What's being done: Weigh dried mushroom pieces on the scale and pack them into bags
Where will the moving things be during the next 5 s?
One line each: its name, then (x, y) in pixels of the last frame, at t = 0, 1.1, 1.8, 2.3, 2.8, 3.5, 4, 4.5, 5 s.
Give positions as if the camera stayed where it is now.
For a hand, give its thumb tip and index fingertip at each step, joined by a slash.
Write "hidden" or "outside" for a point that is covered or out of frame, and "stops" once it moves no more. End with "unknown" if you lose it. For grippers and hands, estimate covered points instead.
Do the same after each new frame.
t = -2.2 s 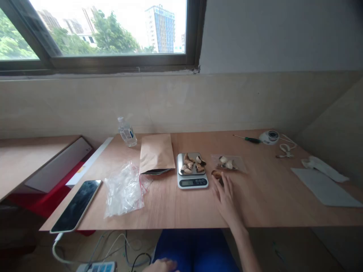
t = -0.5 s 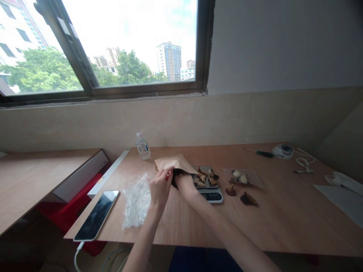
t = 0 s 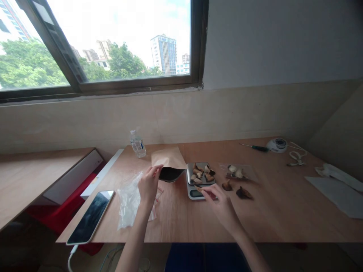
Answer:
clear zip bag: hidden hidden hidden hidden hidden (201, 201) (185, 196) (191, 193) (194, 204)
thin mushroom piece: (199, 189) (207, 171) (205, 176) (205, 176) (205, 176) hidden hidden hidden hidden
left hand: (160, 169)/(162, 167) (231, 200)/(232, 197) (230, 215)/(238, 208) (158, 197)/(153, 190) (140, 198)/(140, 191) (186, 204)/(185, 189) (181, 193)/(181, 184) (187, 190)/(186, 183) (186, 189)/(190, 188)
right hand: (204, 192)/(201, 193) (213, 172)/(211, 173) (234, 199)/(227, 191) (241, 205)/(235, 195) (222, 222)/(214, 215) (217, 199)/(210, 200) (204, 175)/(205, 165) (209, 171)/(208, 169) (209, 168)/(208, 168)

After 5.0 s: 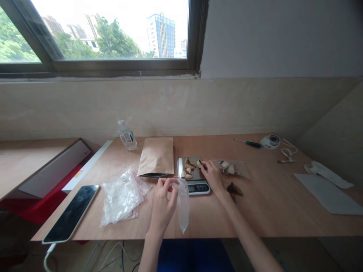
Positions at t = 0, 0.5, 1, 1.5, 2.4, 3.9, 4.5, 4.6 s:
clear zip bag: (183, 202) (190, 188) (189, 200) (191, 199) (186, 195) (190, 202) (181, 196) (183, 195)
bunch of dried mushroom pieces: (192, 168) (192, 173) (190, 172) (189, 185) (187, 205) (186, 198) (181, 199) (183, 200)
left hand: (175, 186)/(179, 185) (182, 186)/(186, 182) (180, 193)/(180, 188) (180, 196)/(180, 193) (173, 193)/(173, 190) (178, 198)/(176, 197) (172, 199)/(165, 195) (171, 198)/(162, 190)
right hand: (201, 164)/(201, 164) (192, 174)/(191, 174) (188, 189)/(182, 189) (187, 166)/(182, 166) (197, 160)/(194, 158) (179, 170)/(173, 171) (187, 195)/(188, 176) (196, 190)/(192, 177)

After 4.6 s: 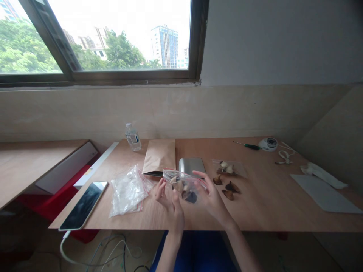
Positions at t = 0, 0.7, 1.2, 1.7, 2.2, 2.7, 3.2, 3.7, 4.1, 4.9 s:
clear zip bag: (184, 187) (193, 196) (196, 192) (195, 193) (196, 193) (195, 190) (195, 193) (196, 192) (196, 192) (197, 196)
bunch of dried mushroom pieces: (184, 192) (195, 200) (198, 194) (198, 196) (199, 196) (197, 193) (197, 195) (198, 194) (199, 195) (198, 199)
left hand: (173, 190)/(166, 183) (178, 183)/(183, 186) (181, 181)/(183, 185) (180, 181)/(180, 186) (181, 182)/(183, 183) (178, 181)/(179, 182) (178, 181)/(179, 181) (182, 183)/(183, 183) (182, 183)/(183, 186) (187, 187)/(187, 188)
right hand: (195, 182)/(193, 173) (205, 182)/(203, 183) (212, 180)/(212, 183) (210, 182)/(211, 187) (211, 182)/(210, 184) (212, 181)/(209, 180) (212, 182)/(210, 182) (209, 183)/(207, 182) (209, 184)/(208, 182) (205, 185)/(204, 184)

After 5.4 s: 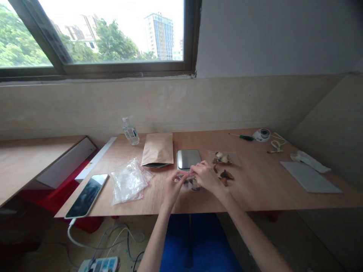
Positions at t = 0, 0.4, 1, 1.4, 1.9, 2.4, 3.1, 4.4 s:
clear zip bag: (190, 182) (191, 185) (205, 174) (227, 156) (222, 151) stops
bunch of dried mushroom pieces: (192, 184) (192, 186) (208, 177) (230, 158) (226, 152) stops
small brown mushroom piece: (215, 169) (215, 169) (215, 169) (215, 169) (215, 169) (212, 166) (182, 157) (182, 157)
dark mushroom piece: (226, 175) (226, 175) (226, 175) (226, 175) (226, 175) (226, 175) (225, 175) (192, 151)
left hand: (188, 175)/(188, 175) (182, 174)/(182, 175) (178, 166)/(185, 170) (183, 172)/(189, 179) (172, 176)/(176, 181) (153, 161)/(150, 151) (148, 164)/(153, 154) (152, 148)/(154, 145)
right hand: (193, 171)/(191, 176) (192, 173)/(194, 177) (216, 161)/(213, 164) (235, 148)/(236, 145) (219, 151)/(221, 144) (214, 167)/(211, 167) (220, 174)/(220, 166) (190, 149)/(187, 147)

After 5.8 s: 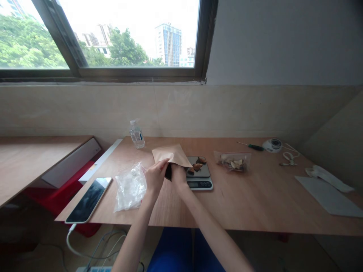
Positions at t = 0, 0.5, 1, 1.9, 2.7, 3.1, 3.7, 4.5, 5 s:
brown kraft paper pouch: (171, 157) (171, 158) (171, 157) (172, 157) (172, 155) (166, 151) (166, 152) (167, 156) (168, 160)
flat black mushroom piece: hidden (171, 175) (205, 172) stops
handful of dark mushroom pieces: hidden hidden hidden hidden (193, 176) (191, 160) (199, 166) (196, 168) (196, 168)
left hand: (166, 163)/(168, 159) (166, 163)/(169, 160) (167, 161)/(169, 158) (169, 165)/(172, 161) (168, 161)/(169, 157) (156, 156)/(156, 153) (157, 157)/(158, 153) (158, 165)/(160, 161) (161, 170)/(164, 165)
right hand: (172, 166)/(168, 163) (177, 178)/(169, 177) (209, 172)/(211, 168) (173, 170)/(169, 168) (191, 177)/(191, 172) (192, 161)/(190, 158) (200, 173)/(200, 166) (165, 181)/(160, 171) (165, 171)/(162, 164)

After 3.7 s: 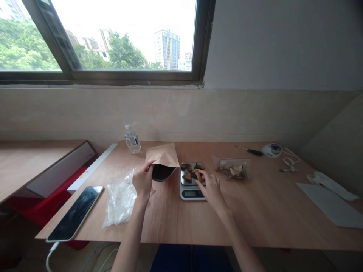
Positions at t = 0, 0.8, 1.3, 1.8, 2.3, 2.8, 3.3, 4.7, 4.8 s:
brown kraft paper pouch: (162, 159) (163, 163) (164, 168) (165, 166) (165, 166) (166, 164) (161, 160) stops
tan mushroom piece: hidden hidden hidden hidden hidden (164, 184) (200, 195) (226, 194) (225, 195)
small dark mushroom piece: hidden (186, 166) (186, 166) (186, 166) (186, 166) (186, 166) (186, 166) (188, 164) (193, 162)
left hand: (152, 164)/(153, 160) (153, 173)/(156, 168) (156, 178)/(159, 173) (158, 177)/(160, 172) (159, 177)/(161, 172) (159, 175)/(160, 170) (150, 172)/(153, 167) (187, 163)/(189, 162) (193, 164)/(195, 162)
right hand: (198, 181)/(198, 173) (160, 191)/(155, 180) (161, 179)/(158, 171) (164, 184)/(160, 177) (169, 185)/(163, 178) (170, 188)/(163, 179) (207, 199)/(208, 192) (229, 201)/(228, 195) (231, 201)/(229, 197)

